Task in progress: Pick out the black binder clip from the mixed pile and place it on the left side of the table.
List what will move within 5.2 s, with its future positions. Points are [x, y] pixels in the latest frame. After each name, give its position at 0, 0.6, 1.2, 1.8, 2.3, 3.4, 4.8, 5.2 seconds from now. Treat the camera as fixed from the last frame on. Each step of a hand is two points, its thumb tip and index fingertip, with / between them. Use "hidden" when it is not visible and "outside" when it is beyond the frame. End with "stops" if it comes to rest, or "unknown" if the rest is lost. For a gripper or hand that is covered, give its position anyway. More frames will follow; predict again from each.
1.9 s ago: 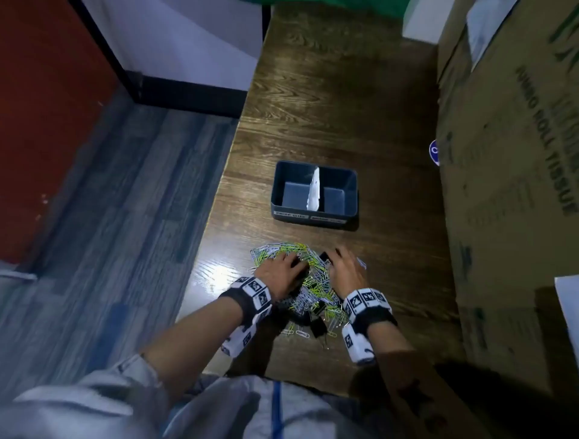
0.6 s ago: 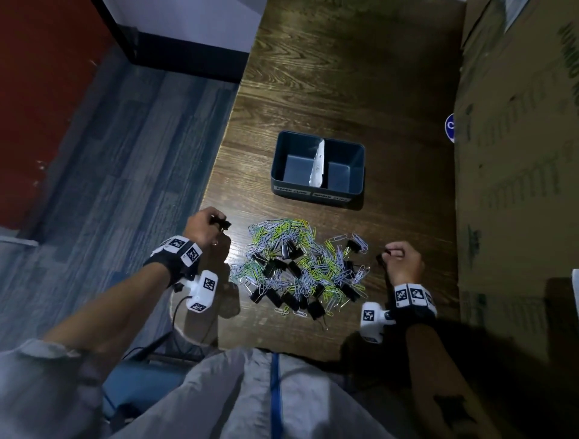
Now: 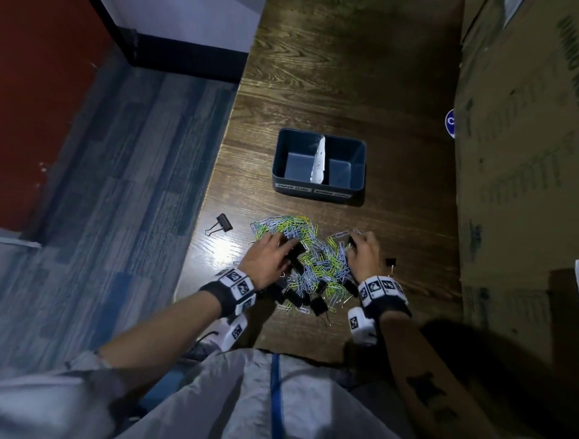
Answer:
small black binder clip: hidden [296, 245] [250, 208] [251, 196] stops
black binder clip: hidden hidden hidden hidden [294, 248] [276, 233] [234, 250] [234, 250]
black binder clip: [352, 241] [348, 241] [406, 265] stops
black binder clip: hidden hidden [352, 266] [350, 268] [352, 264] [364, 247] [407, 287] [407, 287]
left hand: [288, 265]/[295, 239] [287, 253]/[295, 246] [248, 216]/[252, 204] [291, 273]/[304, 254] [288, 259]/[293, 244] [281, 240]/[279, 232] [302, 280]/[319, 256] [309, 267]/[314, 252]
right hand: [346, 250]/[350, 234] [341, 245]/[341, 237] [406, 270]/[407, 262] [348, 280]/[344, 262] [348, 272]/[347, 262] [366, 251]/[369, 246] [335, 308]/[347, 296] [346, 305]/[349, 295]

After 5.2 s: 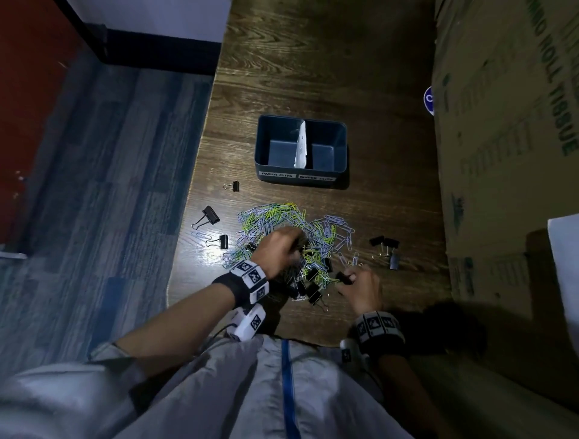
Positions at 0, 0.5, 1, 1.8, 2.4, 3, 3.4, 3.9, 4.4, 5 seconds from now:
black binder clip: [299, 246] [257, 218] [222, 196] [223, 208] stops
black binder clip: hidden hidden hidden [278, 256] [260, 231] [207, 251] [203, 257] stops
black binder clip: hidden hidden hidden hidden hidden [270, 257] [270, 257] [270, 257] [270, 257] [264, 241]
black binder clip: [344, 278] [343, 285] [400, 249] stops
black binder clip: hidden hidden [326, 265] [329, 264] [334, 265] [356, 245] [398, 252] [375, 243] [388, 257] [388, 257]
left hand: [299, 252]/[303, 237] [263, 225]/[268, 215] [225, 205]/[230, 197] [275, 269]/[281, 247] [268, 244]/[256, 227] [214, 267]/[201, 250] [244, 273]/[246, 252] [201, 242]/[200, 243] [246, 231]/[255, 233] [282, 267]/[290, 249]
right hand: [338, 287]/[341, 277] [334, 290]/[341, 285] [392, 254]/[396, 249] [326, 280]/[324, 256] [326, 275]/[328, 265] [346, 248]/[350, 241] [394, 258]/[396, 249] [372, 248]/[372, 240] [307, 258]/[302, 245] [298, 257]/[292, 241]

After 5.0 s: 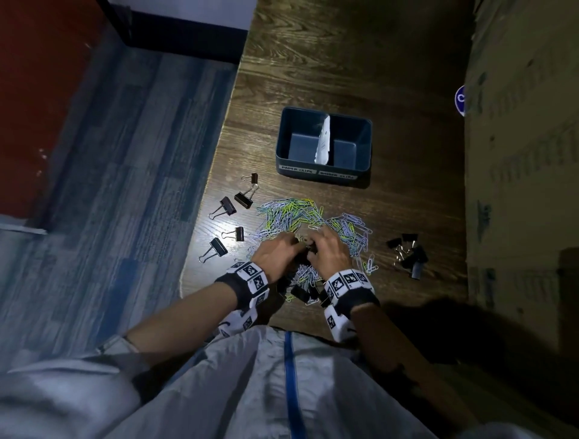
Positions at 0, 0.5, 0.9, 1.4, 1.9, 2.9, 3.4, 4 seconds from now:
black binder clip: [281, 238] [277, 221] [239, 206] [252, 220] stops
black binder clip: [265, 277] [265, 277] [265, 277] [270, 279] [286, 274] [255, 221] [235, 203] [240, 195]
black binder clip: [310, 244] [357, 230] [409, 249] [408, 255] hidden hidden hidden hidden
black binder clip: hidden [325, 293] [325, 293] [325, 293] [326, 285] [408, 254] [408, 261] [408, 261]
left hand: [296, 264]/[305, 246] [275, 225]/[273, 222] [237, 216]/[237, 205] [273, 293]/[277, 269] [281, 281]/[291, 265] [247, 212]/[256, 215] [232, 197]/[234, 197] [245, 242]/[258, 225]
right hand: [313, 254]/[308, 238] [353, 234]/[353, 228] [403, 253]/[407, 247] [326, 303]/[336, 291] [321, 300]/[325, 278] [399, 258]/[402, 250] [349, 254]/[351, 239] [329, 270]/[326, 249]

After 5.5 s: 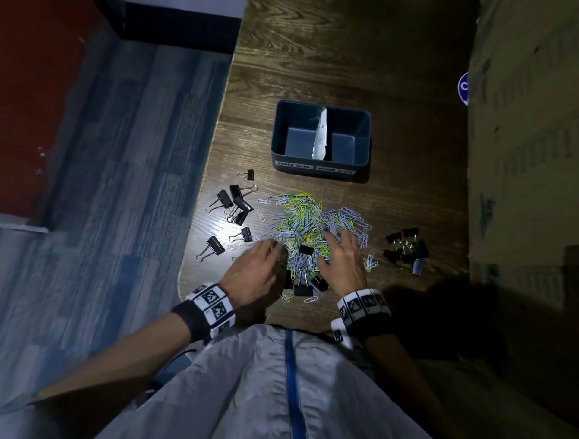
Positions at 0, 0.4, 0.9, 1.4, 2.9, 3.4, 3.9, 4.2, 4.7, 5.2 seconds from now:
pile of colored paper clips: [312, 232] [315, 231] [316, 228] [314, 234] [321, 243] stops
black binder clip: [303, 291] [303, 291] [303, 291] [304, 290] [232, 216] [232, 219] [232, 219] [232, 219] hidden hidden
black binder clip: [289, 280] [289, 280] [289, 280] [289, 280] [289, 280] [296, 277] [294, 266] [289, 262] [237, 218] [236, 220]
black binder clip: hidden hidden [328, 234] hidden [322, 233] [322, 233] [332, 234] [351, 225] [399, 240] [394, 239]
left hand: [274, 275]/[278, 244] [259, 285]/[256, 264] [272, 285]/[286, 250] [302, 296]/[308, 273] [233, 220]/[232, 205] [287, 295]/[304, 278] [287, 276]/[302, 254] [287, 264]/[288, 253] [242, 228]/[236, 213] [285, 266]/[302, 242]
right hand: [321, 262]/[324, 237] [277, 251]/[263, 217] [294, 258]/[280, 237] [337, 245]/[330, 226] [332, 240]/[330, 242] [334, 245]/[316, 228] [331, 242]/[327, 234] [345, 230]/[343, 219] [404, 245]/[404, 238] [335, 290]/[335, 284]

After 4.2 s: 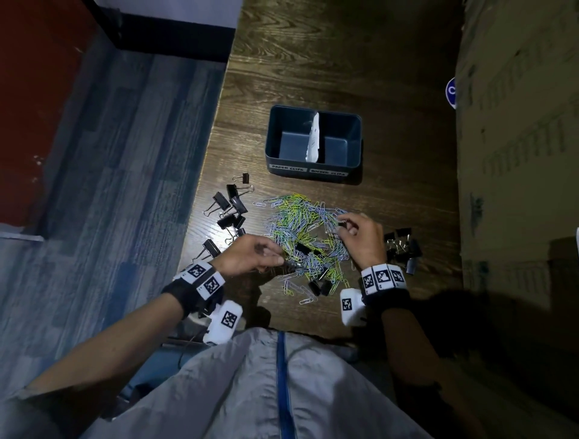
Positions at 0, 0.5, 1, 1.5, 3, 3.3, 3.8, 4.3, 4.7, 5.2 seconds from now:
black binder clip: [283, 262] [232, 220] [230, 222] [230, 222] [230, 222] [230, 222] [230, 222] hidden hidden hidden
black binder clip: [303, 248] [303, 248] [304, 249] [313, 250] [292, 234] [294, 237] [286, 240] [221, 213] [223, 224] [218, 233]
black binder clip: [344, 224] [391, 238] [386, 238] [386, 238] hidden hidden hidden hidden hidden hidden
black binder clip: [326, 287] [326, 287] [326, 287] [322, 285] [378, 244] [378, 244] [378, 244] [378, 244] hidden hidden
black binder clip: [314, 288] [314, 288] [314, 288] [314, 288] [314, 288] [314, 288] [311, 284] [316, 281] [381, 242] [387, 244]
left hand: [282, 264]/[282, 253] [236, 230]/[230, 215] [280, 267]/[296, 243] [294, 265]/[306, 244] [301, 245]/[301, 231] [289, 246]/[304, 230] [279, 238]/[281, 233] [213, 205]/[216, 205] [213, 230]/[218, 221] [261, 250]/[270, 235]
right hand: [338, 230]/[336, 219] [396, 244]/[396, 237] [330, 290]/[330, 283] [317, 296]/[320, 282] [342, 276]/[348, 258] [336, 274]/[336, 263] [307, 286]/[314, 281] [311, 290]/[315, 278] [378, 247]/[381, 241] [328, 271]/[323, 261]

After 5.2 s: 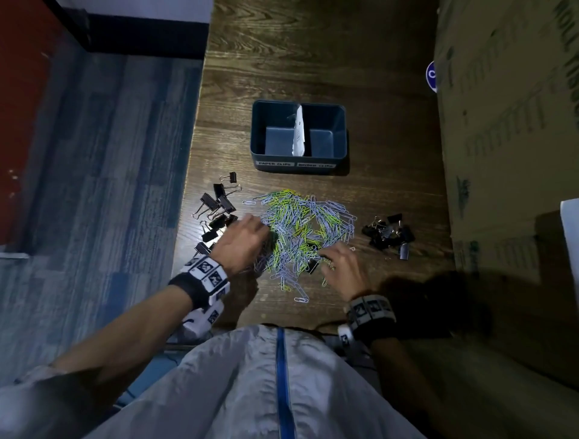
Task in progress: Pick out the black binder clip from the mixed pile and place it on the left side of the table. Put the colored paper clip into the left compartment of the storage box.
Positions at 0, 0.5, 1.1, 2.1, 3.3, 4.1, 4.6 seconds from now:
pile of colored paper clips: [301, 232] [301, 232] [301, 232] [301, 232] [301, 232] [314, 228] [302, 236]
black binder clip: [313, 246] [313, 246] [314, 246] [298, 237] [215, 207] [219, 214] [219, 214]
black binder clip: [311, 266] [311, 266] [322, 275] [340, 255] [398, 239] stops
left hand: [255, 249]/[263, 233] [283, 271]/[299, 251] [291, 261]/[308, 245] [288, 248]/[292, 230] [228, 214]/[212, 206] [302, 252]/[296, 221] [255, 286]/[252, 269]
right hand: [324, 265]/[318, 255] [325, 273]/[325, 263] [317, 282]/[317, 275] [332, 267]/[336, 250] [388, 242]/[395, 235] [317, 262]/[329, 242] [302, 308]/[313, 296]

